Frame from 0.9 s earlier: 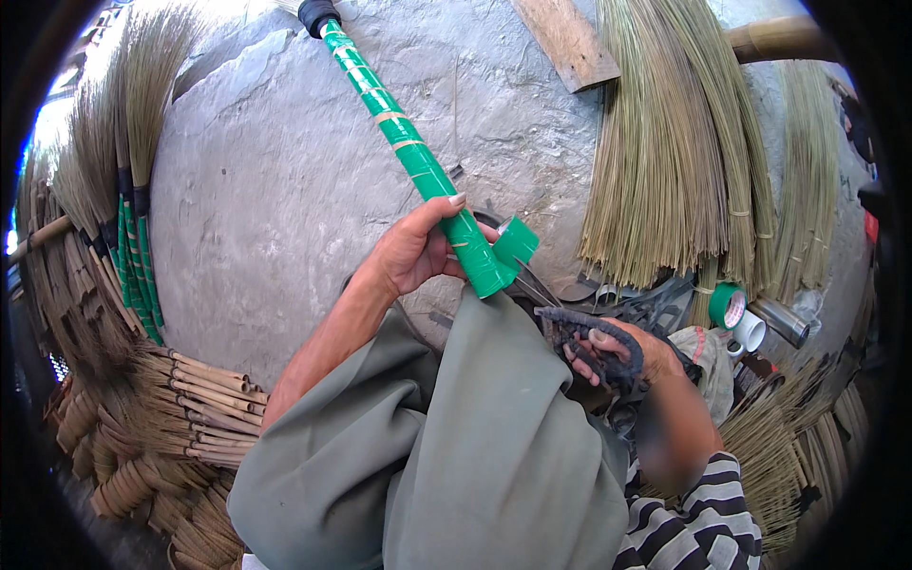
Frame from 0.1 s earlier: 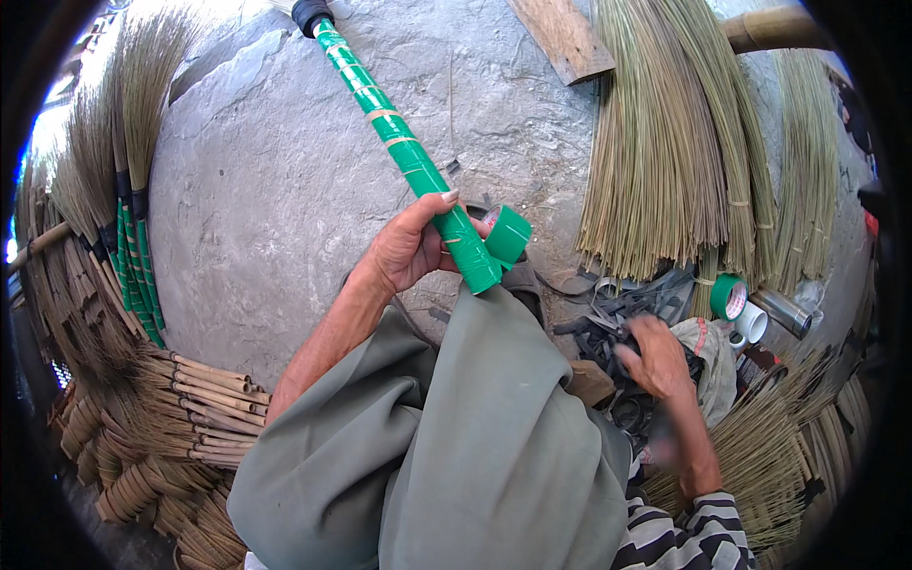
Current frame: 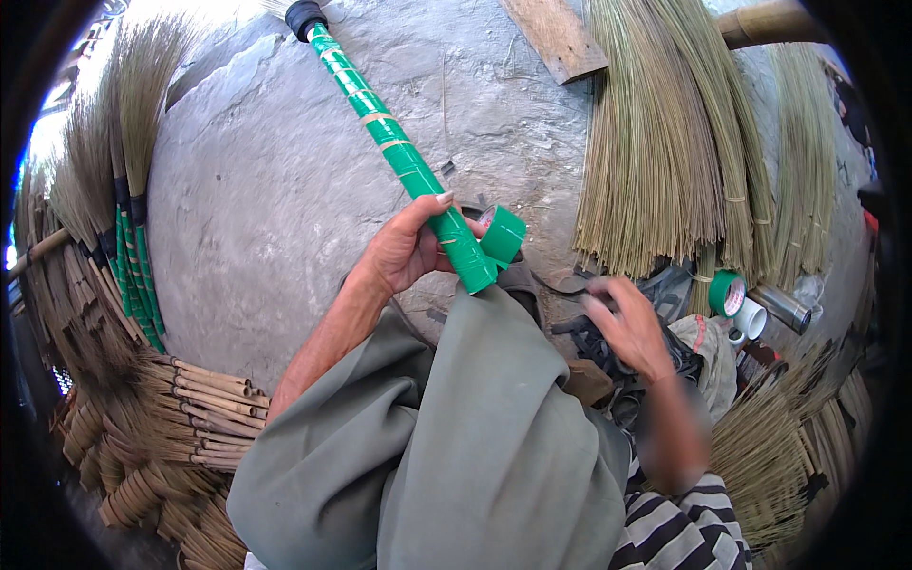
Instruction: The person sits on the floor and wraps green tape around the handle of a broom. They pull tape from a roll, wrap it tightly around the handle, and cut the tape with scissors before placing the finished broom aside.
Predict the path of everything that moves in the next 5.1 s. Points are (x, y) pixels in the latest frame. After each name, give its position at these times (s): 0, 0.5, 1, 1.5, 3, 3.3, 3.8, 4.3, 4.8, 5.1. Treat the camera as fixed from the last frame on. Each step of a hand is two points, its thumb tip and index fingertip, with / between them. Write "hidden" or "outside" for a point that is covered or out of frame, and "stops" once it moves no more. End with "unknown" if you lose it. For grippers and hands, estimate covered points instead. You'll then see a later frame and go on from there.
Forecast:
grass broom with green-taped handle: (385, 131) (382, 135) (377, 143) (364, 148) (385, 137) (383, 136) (331, 72) (325, 72) (340, 91) (332, 92)
green tape roll: (502, 234) (500, 234) (497, 238) (523, 233) (641, 154) stops
scissors with dark wrapped handles: (597, 332) (614, 340) stops
left hand: (444, 192)/(465, 213) (441, 200)/(461, 216) (439, 213)/(455, 224) (407, 192)/(409, 195) (431, 140)/(429, 154) (419, 135)/(422, 145) (369, 49)/(392, 66) (376, 69)/(397, 82) (400, 111)/(421, 116) (378, 95)/(377, 113)
right hand: (589, 306)/(596, 291) (516, 229)/(512, 239) (511, 231)/(510, 241) (526, 232)/(534, 244) (494, 225)/(476, 253) (477, 227)/(470, 249) (467, 273)/(529, 163) (490, 182)/(477, 157) (441, 173)/(440, 184) (437, 248)/(450, 211)

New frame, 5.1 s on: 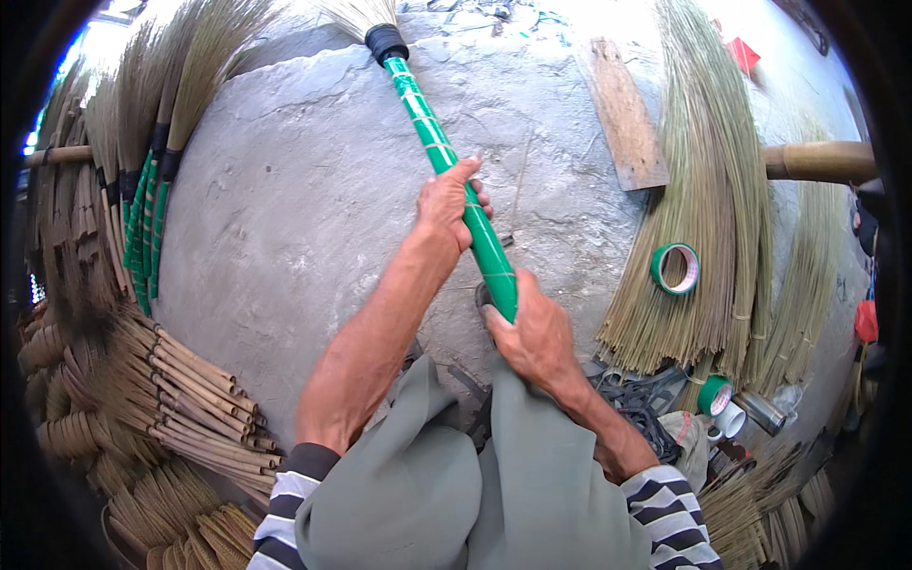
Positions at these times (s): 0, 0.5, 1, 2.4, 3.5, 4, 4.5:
grass broom with green-taped handle: (432, 137) (444, 91) (239, 81) (129, 236) (97, 80) (287, 298) (349, 333)
left hand: (472, 154)/(463, 170) (500, 93)/(492, 120) unknown
right hand: (491, 316)/(510, 285) (542, 339)/(567, 311) (591, 357)/(607, 322) (603, 390)/(610, 362) (457, 310)/(458, 246) (310, 316)/(326, 226) (330, 235)/(313, 237)

